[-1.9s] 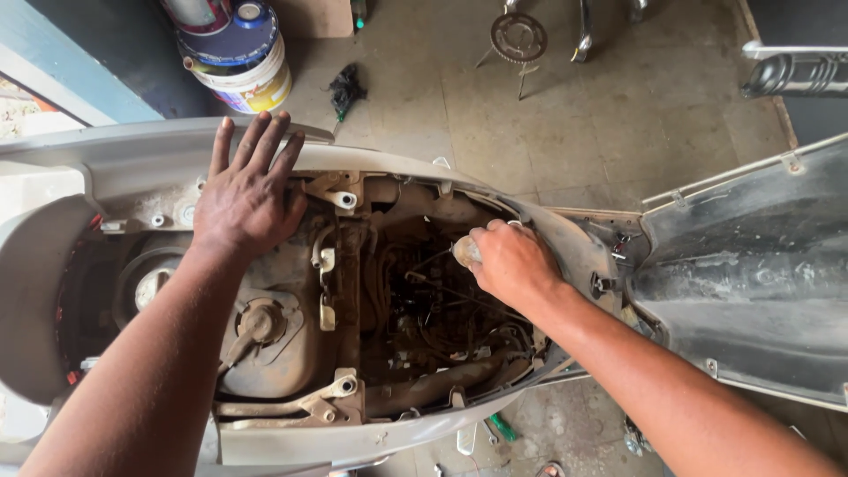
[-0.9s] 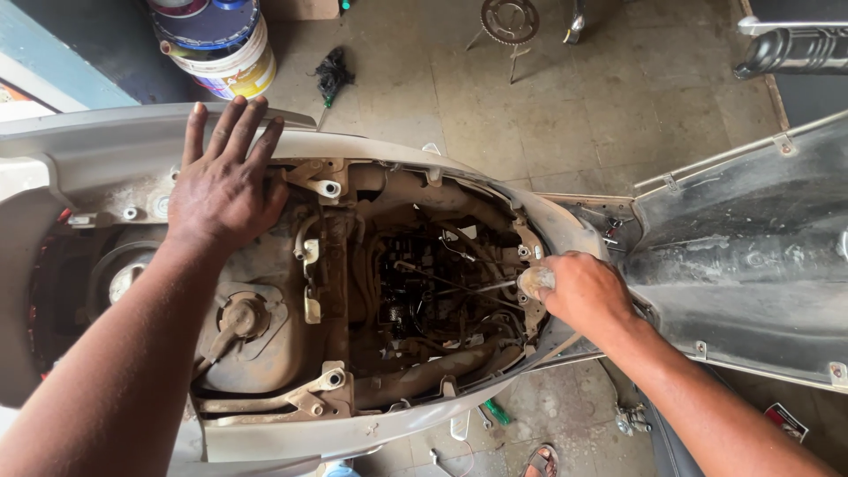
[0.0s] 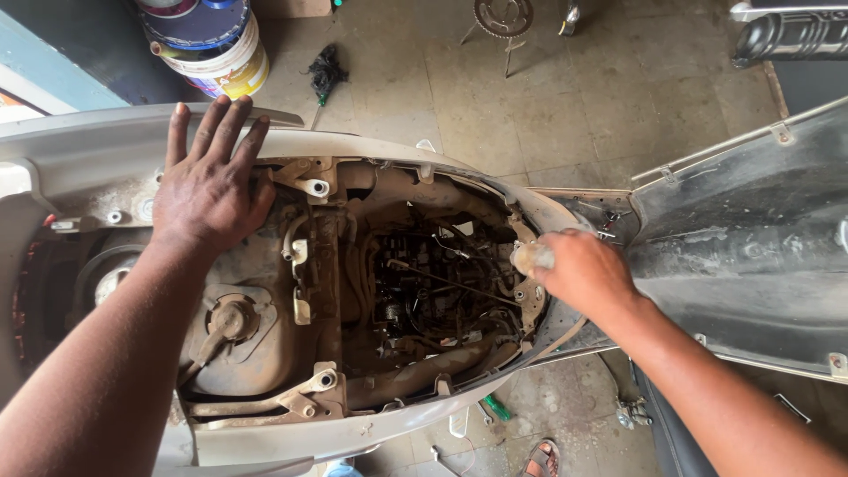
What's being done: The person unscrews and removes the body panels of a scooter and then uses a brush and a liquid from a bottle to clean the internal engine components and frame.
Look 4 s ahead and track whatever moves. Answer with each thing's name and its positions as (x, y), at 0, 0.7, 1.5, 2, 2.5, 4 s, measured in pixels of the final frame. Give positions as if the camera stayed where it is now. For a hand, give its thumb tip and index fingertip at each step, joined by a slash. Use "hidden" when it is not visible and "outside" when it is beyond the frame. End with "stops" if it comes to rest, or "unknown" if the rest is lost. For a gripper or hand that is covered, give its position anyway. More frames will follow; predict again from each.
small plastic squeeze bottle: (533, 258) (504, 306) (501, 263) (530, 291) (432, 256) (434, 246)
right hand: (536, 268)/(545, 246) (513, 314)/(515, 287) (501, 274)/(508, 254) (534, 292)/(532, 280) (426, 274)/(432, 232) (437, 272)/(428, 234)

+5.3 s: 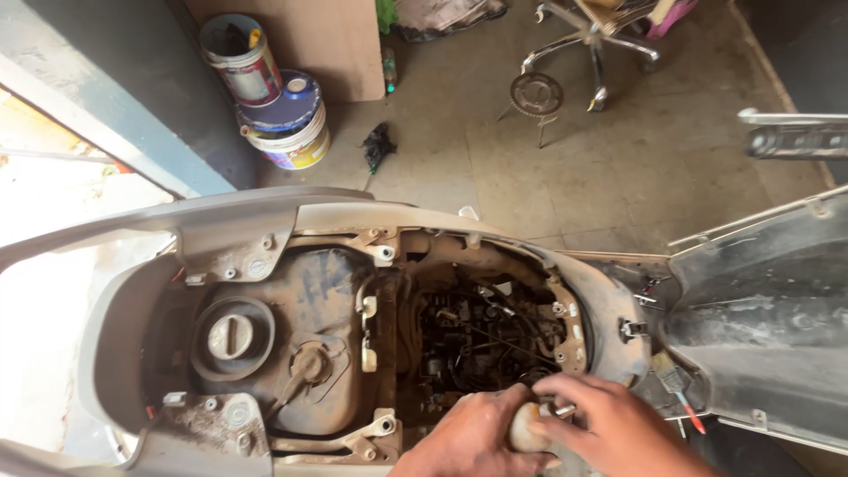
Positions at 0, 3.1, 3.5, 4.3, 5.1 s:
dusty rubber hose: (378, 277) (378, 277) (378, 277) (392, 280) (406, 282)
left hand: (545, 464)/(535, 418) (484, 357)/(475, 352) unknown

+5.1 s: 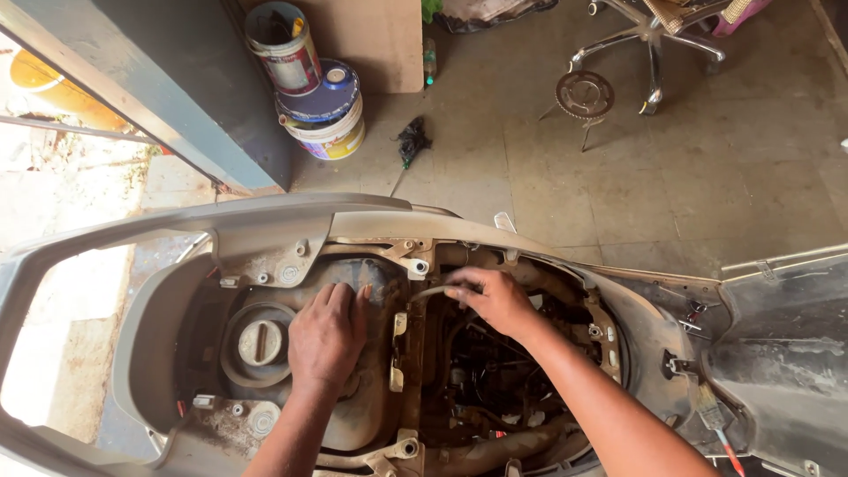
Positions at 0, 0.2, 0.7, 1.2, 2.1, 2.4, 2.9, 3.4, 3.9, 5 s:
dusty rubber hose: (432, 293) (435, 299) (481, 290) (479, 287) stops
right hand: (450, 296)/(452, 281) (451, 301)/(447, 293) (489, 286)/(480, 276) (498, 293)/(490, 274) (511, 301)/(511, 290) (510, 301)/(511, 292) (508, 301)/(509, 291) (505, 302)/(507, 292) (508, 312)/(511, 295) (507, 309)/(518, 291)

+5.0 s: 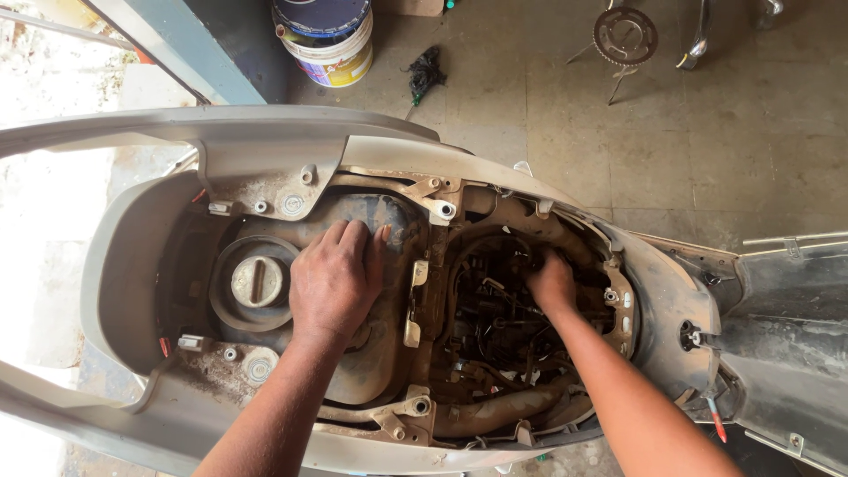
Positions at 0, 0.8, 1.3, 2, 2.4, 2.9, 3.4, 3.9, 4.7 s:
right hand: (519, 263)/(533, 246) (542, 294)/(542, 273) (515, 303)/(531, 280) (525, 292)/(533, 273) (530, 293)/(534, 265) (515, 286)/(529, 262) (518, 274)/(530, 256) (518, 270)/(529, 248) (591, 293)/(609, 282)

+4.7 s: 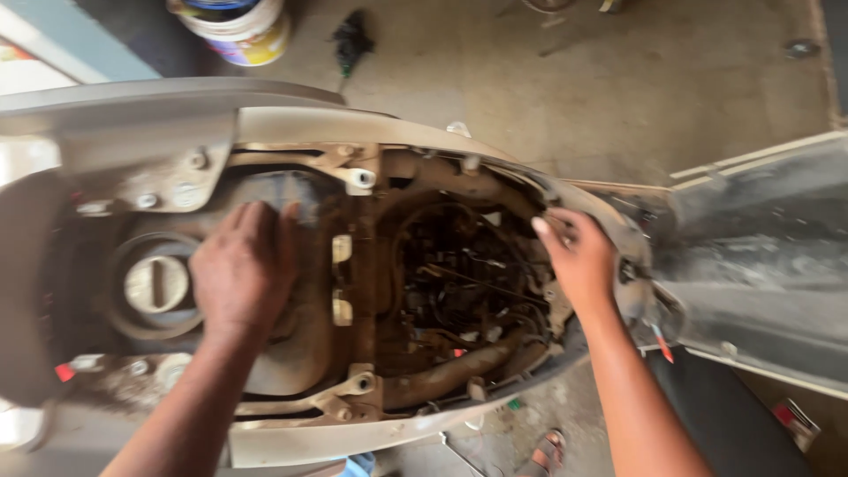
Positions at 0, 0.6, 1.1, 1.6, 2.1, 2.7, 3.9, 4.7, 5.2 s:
paintbrush with red handle: (659, 338) (659, 338) (647, 318) (597, 346) (482, 290) (480, 304) (442, 291) (416, 297) (396, 302)
left hand: (293, 211)/(272, 233) (285, 206)/(260, 238) (278, 216)/(255, 242) (279, 217)/(260, 236) (284, 223)/(266, 241) (286, 222)/(267, 239) (286, 219)/(266, 236) (286, 222)/(268, 234) (289, 221)/(269, 241)
right hand: (529, 244)/(547, 231) (692, 402)/(696, 406) (643, 343)/(652, 342) (634, 386)/(631, 370) (498, 308)/(494, 298) (494, 309)/(492, 307) (465, 298)/(468, 293) (442, 292)/(441, 288) (434, 301)/(427, 296)

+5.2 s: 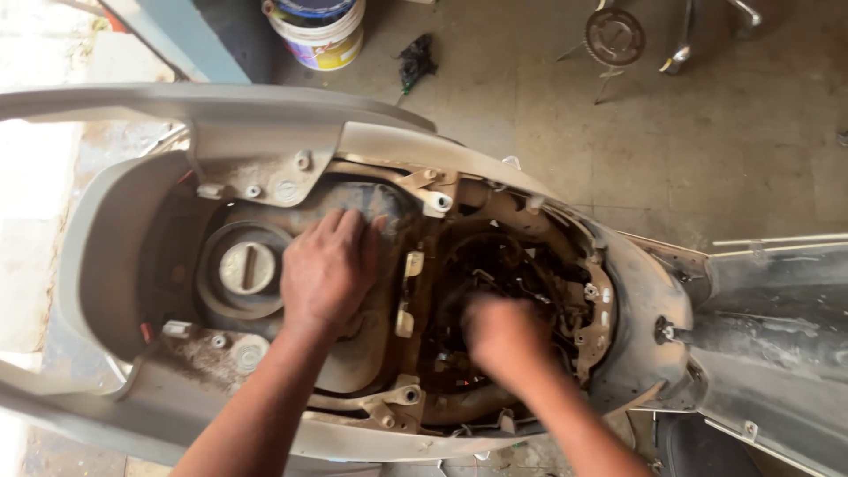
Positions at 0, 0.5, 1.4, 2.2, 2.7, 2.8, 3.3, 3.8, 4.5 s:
paintbrush with red handle: (466, 318) (474, 308) (451, 361) (412, 371) (345, 445) (439, 352) (525, 296) (437, 372) (464, 334)
left hand: (380, 224)/(358, 239) (377, 223)/(356, 241) (373, 224)/(351, 239) (379, 221)/(358, 232) (371, 220)/(353, 225) (334, 222)/(324, 247) (239, 347)/(224, 370) (379, 272)/(360, 270) (381, 270)/(363, 270)
right hand: (485, 322)/(477, 316) (475, 318)/(475, 326) (480, 350)/(481, 348) (460, 407)/(465, 408) (370, 451)/(366, 426) (457, 386)/(446, 369) (513, 348)/(507, 338) (487, 359)/(482, 333) (501, 332)/(485, 319)

